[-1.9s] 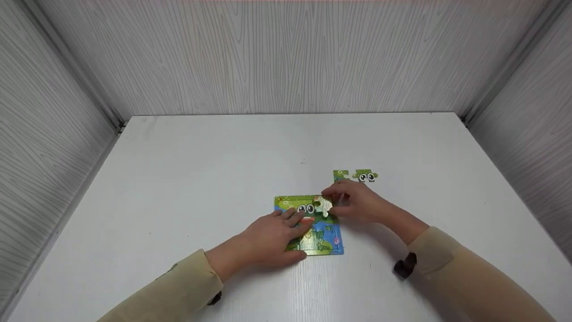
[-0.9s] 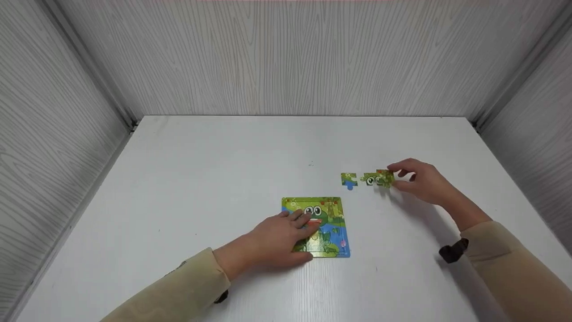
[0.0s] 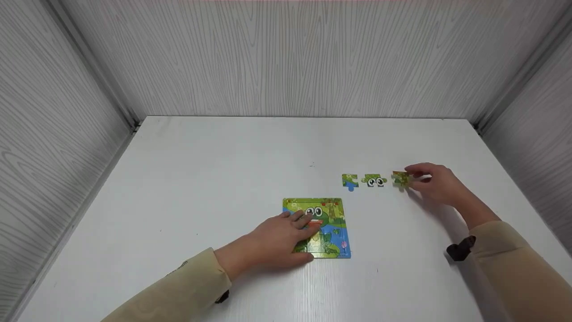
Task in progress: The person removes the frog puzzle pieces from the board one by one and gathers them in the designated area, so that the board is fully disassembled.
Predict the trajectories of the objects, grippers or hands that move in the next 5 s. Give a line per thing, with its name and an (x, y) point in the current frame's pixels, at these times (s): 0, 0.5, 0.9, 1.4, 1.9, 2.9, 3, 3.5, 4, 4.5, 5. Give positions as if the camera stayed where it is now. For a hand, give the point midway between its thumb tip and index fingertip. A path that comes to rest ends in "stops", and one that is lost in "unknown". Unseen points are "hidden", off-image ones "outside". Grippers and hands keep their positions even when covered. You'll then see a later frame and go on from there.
right hand: (404, 173) (401, 174) (400, 175) (400, 175) (400, 176) (395, 169) (390, 169) (364, 177) (331, 189) (306, 204) (299, 215)

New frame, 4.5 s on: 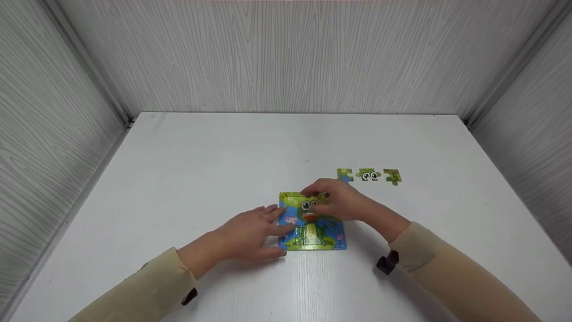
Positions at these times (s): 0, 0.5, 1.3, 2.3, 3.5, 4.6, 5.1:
right hand: (302, 198) (295, 209) stops

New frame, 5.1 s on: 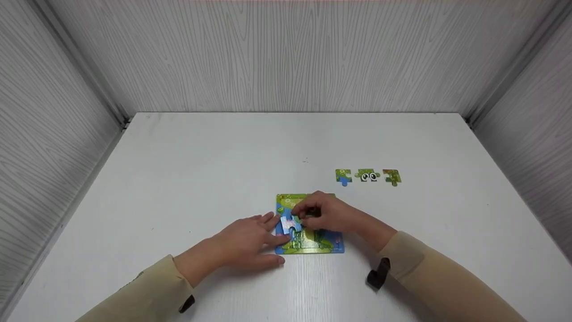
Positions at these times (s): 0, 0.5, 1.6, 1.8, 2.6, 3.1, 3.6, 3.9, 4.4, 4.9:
blue puzzle piece with pink lotus: (290, 224) (291, 224) (292, 216) (293, 214) (339, 190) (353, 194) (351, 198) stops
right hand: (293, 215) (290, 221) (293, 211) (294, 208) (337, 187) (352, 190) (350, 195) stops

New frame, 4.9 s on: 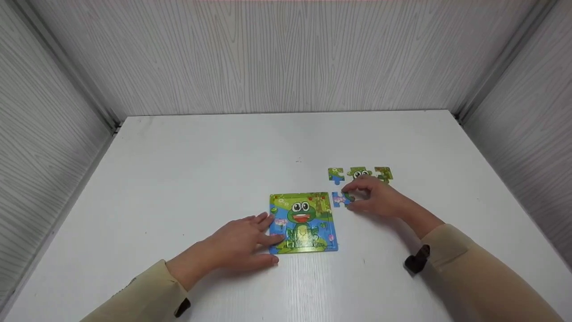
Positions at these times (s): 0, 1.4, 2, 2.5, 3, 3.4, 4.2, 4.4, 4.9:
left hand: (278, 244) (288, 243) (291, 244) unknown
right hand: (341, 196) (342, 191) (319, 194) (298, 209) stops

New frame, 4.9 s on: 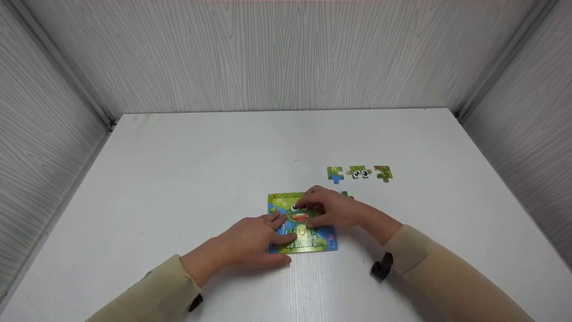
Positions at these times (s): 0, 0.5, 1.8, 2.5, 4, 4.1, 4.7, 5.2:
puzzle piece with red frog mouth: (300, 218) (300, 217) (300, 217) (298, 216) (297, 215) (297, 214) (305, 199) (339, 188)
right hand: (297, 213) (297, 212) (296, 214) (294, 211) (297, 211) (297, 211) (305, 196) (339, 186)

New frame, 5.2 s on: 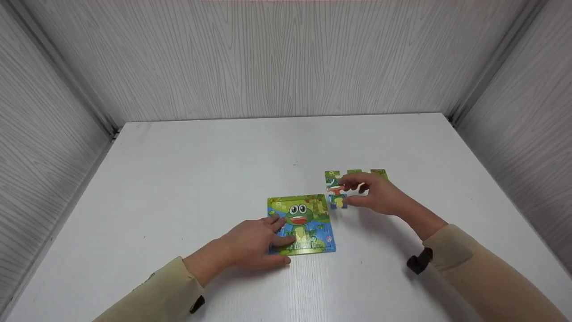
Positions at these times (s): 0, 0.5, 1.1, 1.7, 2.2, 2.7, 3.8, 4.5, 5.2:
puzzle piece with red frog mouth: (336, 191) (359, 191) (365, 196) stops
right hand: (336, 189) (360, 189) (366, 192) (365, 193) (364, 195) (364, 196) (365, 191) (332, 194) (307, 214)

